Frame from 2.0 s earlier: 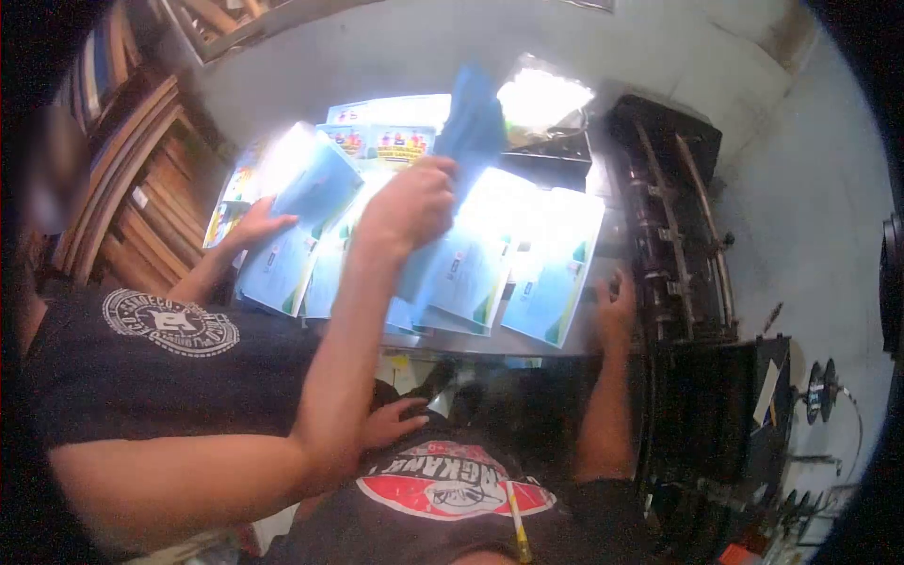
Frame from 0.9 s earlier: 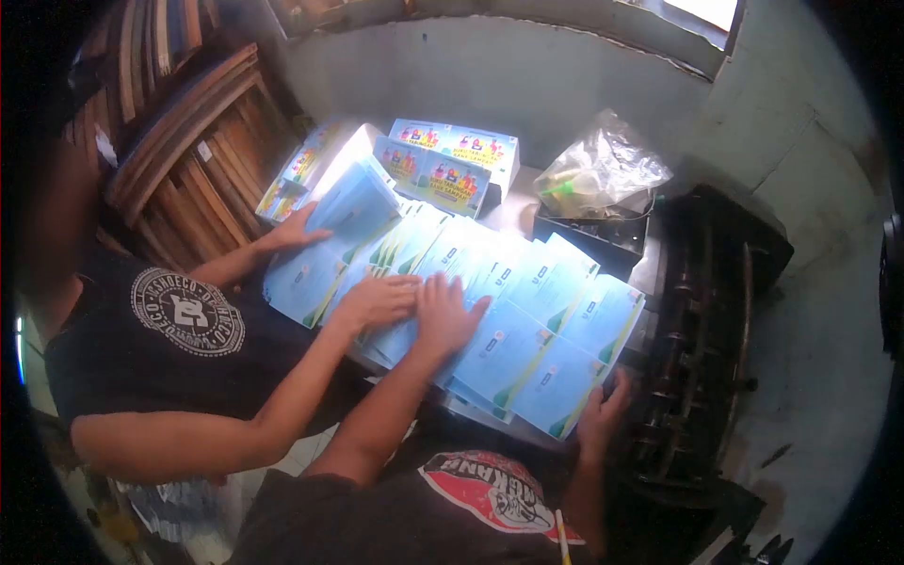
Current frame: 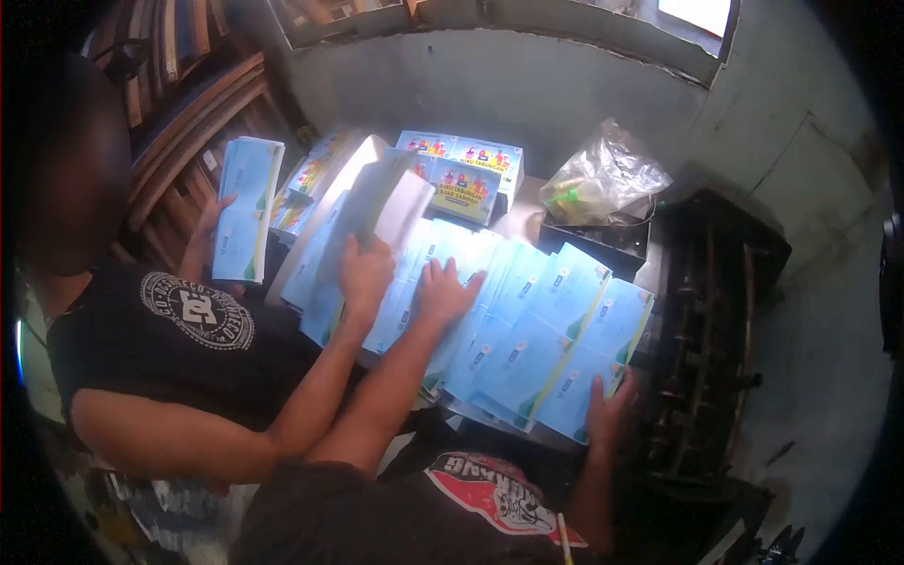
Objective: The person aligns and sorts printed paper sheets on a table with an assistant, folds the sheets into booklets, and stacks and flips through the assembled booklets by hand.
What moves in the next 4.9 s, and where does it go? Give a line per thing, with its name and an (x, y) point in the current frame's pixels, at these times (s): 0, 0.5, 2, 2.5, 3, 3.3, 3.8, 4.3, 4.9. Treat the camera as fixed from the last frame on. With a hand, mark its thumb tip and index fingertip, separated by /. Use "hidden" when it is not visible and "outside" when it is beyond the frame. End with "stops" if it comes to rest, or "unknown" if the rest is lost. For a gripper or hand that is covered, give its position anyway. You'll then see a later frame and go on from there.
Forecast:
stack of blue folded booklets: (530, 336) (528, 333) (537, 323) (556, 345) (554, 341) (579, 333) (522, 396) (511, 417) (514, 397)
left hand: (486, 278)/(451, 257) (466, 270)/(434, 255) (502, 292)/(511, 306) (545, 344)/(522, 313) (570, 352)/(562, 333) (527, 386)/(537, 329) (510, 408)/(546, 371) (423, 332)/(444, 322) (426, 330)/(457, 312)
right hand: (595, 381)/(628, 369) (593, 379)/(626, 366) (563, 378)/(602, 348) (606, 369)/(643, 347) (569, 371)/(601, 351) (614, 406)/(664, 375) (574, 448)/(593, 384) (631, 406)/(613, 400) (639, 425)/(624, 386)

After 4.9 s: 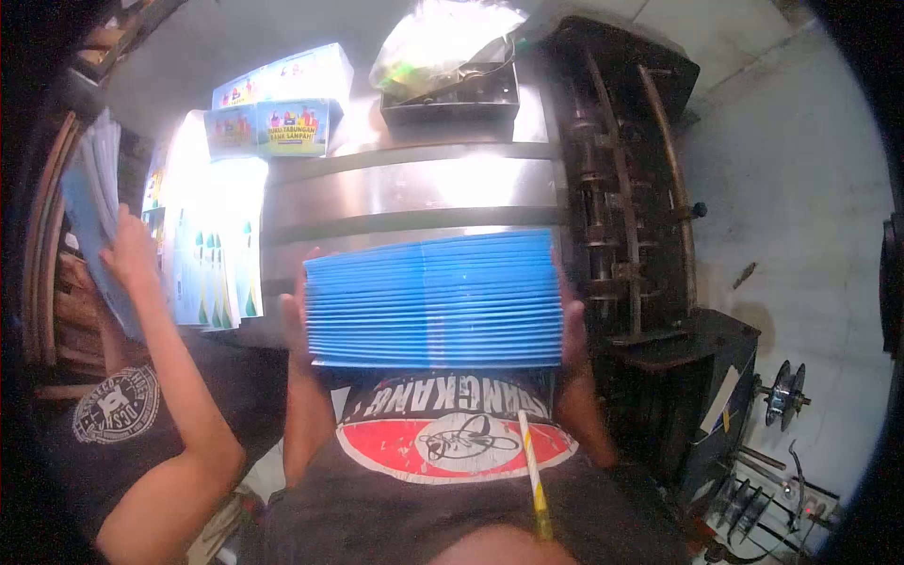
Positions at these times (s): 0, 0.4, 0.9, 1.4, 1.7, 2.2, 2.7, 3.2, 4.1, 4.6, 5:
blue folded booklet: hidden hidden hidden hidden hidden hidden hidden (426, 200) (437, 172) (437, 172) hidden
left hand: (286, 294)/(318, 252) (325, 298)/(333, 261) (325, 298)/(329, 261) (324, 295)/(328, 259) (322, 294)/(325, 259) (301, 313)/(303, 281) (327, 292)/(334, 256) (324, 302)/(330, 269) (335, 323)/(340, 279) (330, 317)/(342, 281) (338, 325)/(350, 297)
right hand: (574, 303)/(541, 257) (521, 317)/(534, 288) (488, 319)/(492, 315) (484, 332)/(479, 322) (469, 329)/(474, 320) (480, 330)/(481, 314) (497, 324)/(496, 308) (559, 182)/(543, 168) (496, 285)/(501, 280) (498, 281)/(498, 270) (476, 129)/(473, 113)

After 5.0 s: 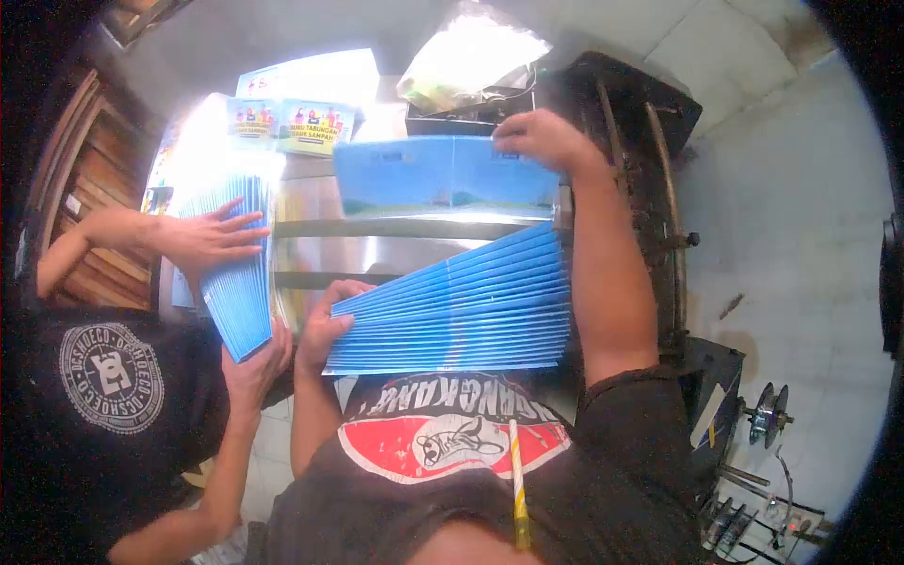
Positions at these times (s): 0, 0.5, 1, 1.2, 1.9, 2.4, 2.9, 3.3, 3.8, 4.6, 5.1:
stack of blue folded booklets: (452, 311) (445, 306) (453, 312) (455, 319) (437, 316) (447, 343) (438, 342) (439, 320) (435, 314) stops
blue folded booklet: hidden hidden (419, 184) (395, 216) (428, 259) (439, 164) (453, 174) stops
blue folded booklet: hidden hidden hidden hidden hidden hidden hidden hidden hidden (432, 263) (444, 197)
left hand: (350, 319)/(363, 295) (352, 323)/(362, 285) (349, 316)/(364, 304) (353, 321)/(366, 306) (352, 307)/(318, 272) (361, 337)/(378, 323) (356, 322)/(372, 318) (317, 303)/(333, 264) (321, 310)/(341, 279) (319, 311)/(343, 282) (318, 301)/(343, 279)
right hand: (500, 149)/(497, 133) (512, 303)/(513, 292) (552, 186)/(555, 175) (498, 197)/(500, 187) (508, 259)/(508, 249) (514, 141)/(513, 136) (543, 281)/(554, 289) (582, 307)/(555, 281) (555, 282)/(553, 256) (487, 240)/(483, 240) (507, 209)/(511, 186)

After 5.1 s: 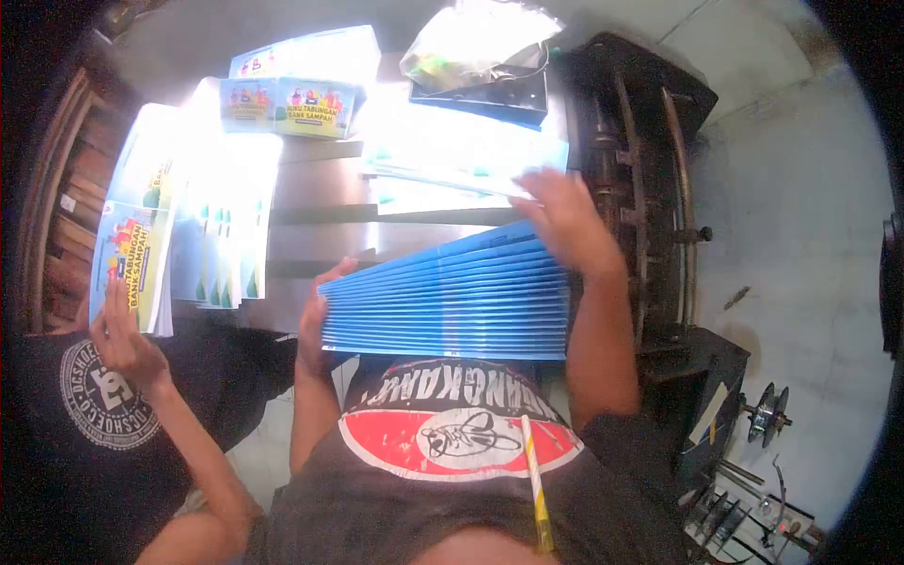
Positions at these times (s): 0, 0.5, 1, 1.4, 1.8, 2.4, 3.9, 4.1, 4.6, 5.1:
stack of blue folded booklets: (444, 299) (447, 288) (438, 282) (439, 292) (438, 304) (441, 304) (422, 306) (412, 296) (420, 273) (447, 284)
left hand: (322, 296)/(347, 270) (283, 293)/(335, 252) (358, 325)/(341, 295) (369, 335)/(351, 302) (374, 343)/(354, 312) (379, 334)/(341, 286) (371, 302)/(346, 281) (359, 302)/(333, 270) (440, 111)/(434, 72) (581, 165)/(602, 129)
right hand: (519, 199)/(523, 172) (598, 302)/(561, 262) (519, 327)/(556, 277) (516, 329)/(549, 282) (513, 334)/(545, 288) (512, 334)/(548, 283) (467, 278)/(489, 231) (472, 328)/(487, 288) (504, 311)/(511, 285) (508, 312)/(514, 285)

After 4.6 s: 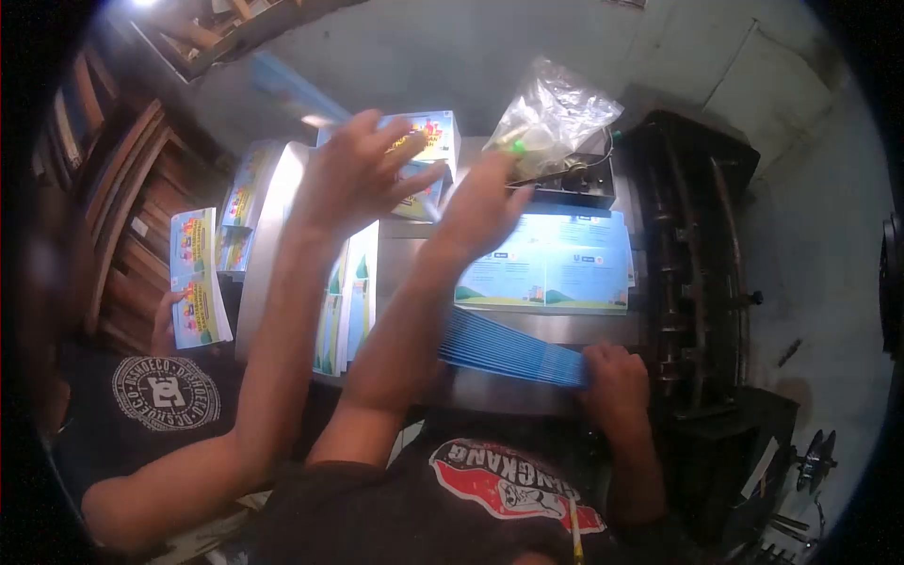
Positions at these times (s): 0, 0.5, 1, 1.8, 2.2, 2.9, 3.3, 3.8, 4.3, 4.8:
stack of blue folded booklets: (506, 350) (531, 360) (509, 349) (494, 341) (496, 335) (506, 342) (524, 364) (517, 505) outside outside
thick stack of blue booklets: (417, 153) (417, 153) (400, 159) (401, 158) (401, 155) (397, 139) (408, 140) (497, 376) outside outside
left hand: (533, 206)/(525, 169) (656, 261)/(670, 231) (388, 166)/(388, 137) (386, 158)/(388, 153) (384, 158)/(384, 151) (390, 156)/(399, 118) (385, 142)/(389, 115) (573, 359)/(566, 295) outside outside
right hand: (580, 385)/(588, 361) (583, 386)/(590, 361) (586, 381)/(592, 356) (586, 385)/(589, 351) (587, 386)/(592, 351) (586, 389)/(593, 358) (586, 387)/(586, 376) (539, 538)/(561, 519) outside outside

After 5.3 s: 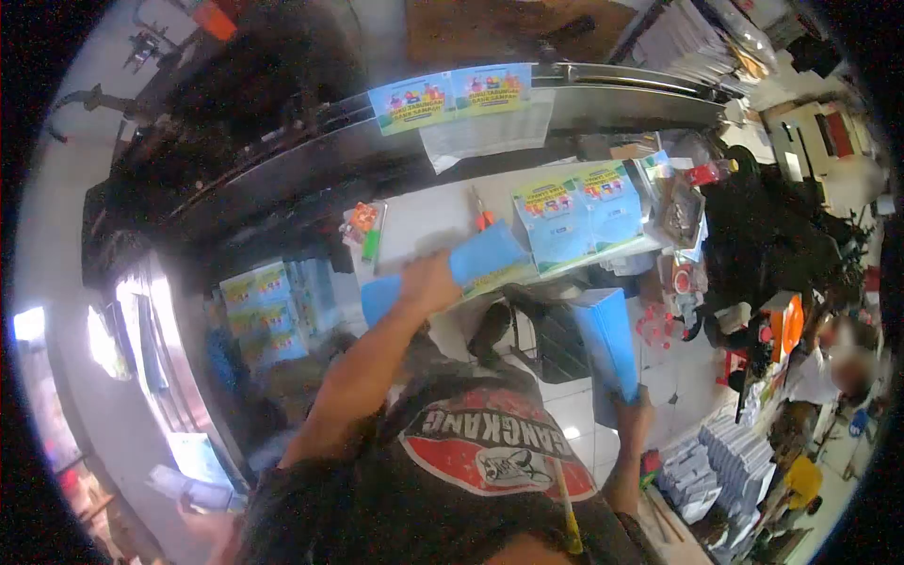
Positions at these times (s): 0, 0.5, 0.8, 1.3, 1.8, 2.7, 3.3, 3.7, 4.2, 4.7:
stack of blue folded booklets: (607, 350) (606, 352) (617, 415) (594, 437) (577, 347) (580, 349) (597, 348) (595, 348) (590, 356) (589, 355)
thick stack of blue booklets: (445, 275) (448, 293) (549, 338) (588, 332) (588, 323) (598, 327) (609, 326) stops
left hand: (455, 288)/(443, 260) (464, 309)/(446, 277) (550, 356)/(552, 330) (591, 339)/(589, 319) (593, 338)/(593, 319) (638, 306)/(612, 314) (589, 359)/(618, 323) (595, 353)/(621, 318) (593, 345)/(624, 312) (593, 341)/(627, 311)
right hand: (616, 394)/(631, 386) (617, 392)/(632, 386) (605, 447)/(614, 446) (594, 465)/(601, 462) (602, 356)/(603, 351) (597, 362)/(609, 346) (603, 358)/(617, 343) (603, 356)/(616, 342) (595, 365)/(607, 353) (594, 367)/(605, 355)

